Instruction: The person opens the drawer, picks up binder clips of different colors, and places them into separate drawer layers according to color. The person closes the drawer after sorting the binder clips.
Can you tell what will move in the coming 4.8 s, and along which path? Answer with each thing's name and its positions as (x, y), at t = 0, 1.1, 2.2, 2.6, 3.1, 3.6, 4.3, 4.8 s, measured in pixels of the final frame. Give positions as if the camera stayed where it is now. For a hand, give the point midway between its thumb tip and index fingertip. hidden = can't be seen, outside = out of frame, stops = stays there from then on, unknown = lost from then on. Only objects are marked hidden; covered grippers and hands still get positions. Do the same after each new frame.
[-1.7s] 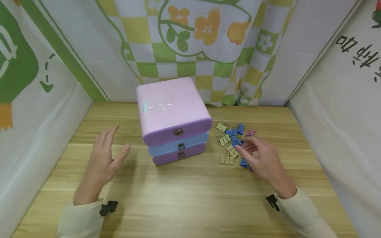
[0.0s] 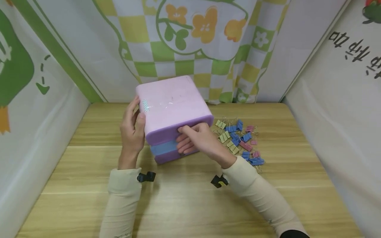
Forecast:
purple top drawer with ring pull: (179, 130) (180, 129) (180, 130) (181, 130) (183, 135) (185, 141) (187, 146) (187, 146)
right hand: (174, 136) (176, 131) (176, 135) (176, 138) (179, 144) (181, 154) (183, 168) (185, 173)

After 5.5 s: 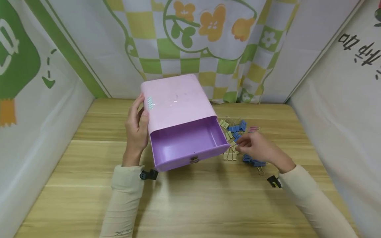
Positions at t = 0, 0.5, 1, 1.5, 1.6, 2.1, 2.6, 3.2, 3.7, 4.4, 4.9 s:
yellow binder clip: (230, 156) (230, 156) (227, 158) (229, 142) (230, 136) (228, 121) (192, 137) (163, 152) (163, 155) (167, 154) (167, 154)
right hand: (230, 147) (223, 151) (223, 153) (227, 139) (229, 134) (228, 118) (196, 131) (165, 144) (165, 149) (207, 117) (238, 128)

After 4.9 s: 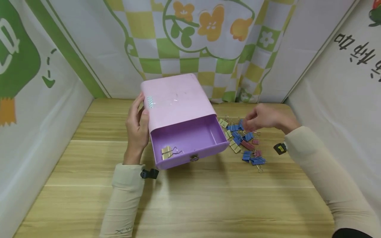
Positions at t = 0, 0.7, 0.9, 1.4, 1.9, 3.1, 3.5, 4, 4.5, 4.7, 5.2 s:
yellow binder clip: (235, 147) (235, 147) (235, 147) (229, 151) (229, 144) (211, 126) (195, 135) (181, 145) (177, 148) stops
right hand: (237, 127) (235, 139) (233, 143) (226, 145) (226, 139) (214, 121) (198, 128) (184, 138) (179, 143) stops

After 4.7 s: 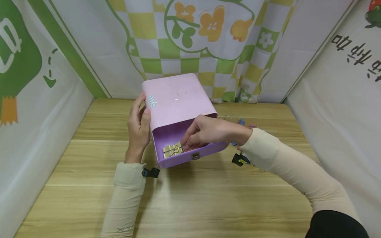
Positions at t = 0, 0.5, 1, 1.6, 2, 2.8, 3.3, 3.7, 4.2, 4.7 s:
yellow binder clip: (228, 134) (228, 134) (228, 134) (228, 134) (228, 134) hidden hidden (227, 135) (224, 124) (227, 118)
right hand: (179, 144) (181, 143) (203, 115) (221, 108) (220, 118) (218, 131) (218, 136) (219, 130) (226, 119) (230, 113)

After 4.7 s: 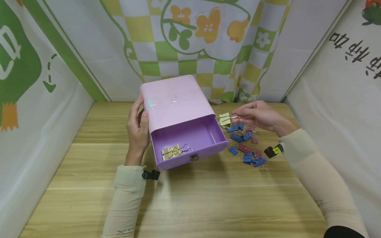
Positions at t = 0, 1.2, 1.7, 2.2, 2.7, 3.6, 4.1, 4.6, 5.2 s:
yellow binder clip: (225, 119) (195, 138) (186, 145) stops
yellow binder clip: (226, 126) (226, 126) (226, 126) (226, 126) (226, 126) (226, 126) (226, 126) (220, 128) (219, 122)
right hand: (229, 114) (197, 128) (187, 138) (186, 140) (202, 119) (221, 110) (216, 115) (216, 126) (218, 119)

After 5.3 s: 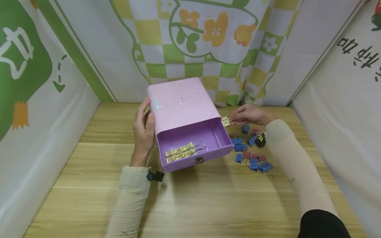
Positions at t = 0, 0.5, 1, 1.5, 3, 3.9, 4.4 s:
yellow binder clip: (226, 122) (230, 111) (213, 128) (204, 144) (199, 147) stops
right hand: (224, 118) (230, 108) (215, 122) (203, 138) (216, 136) (197, 168) (193, 161)

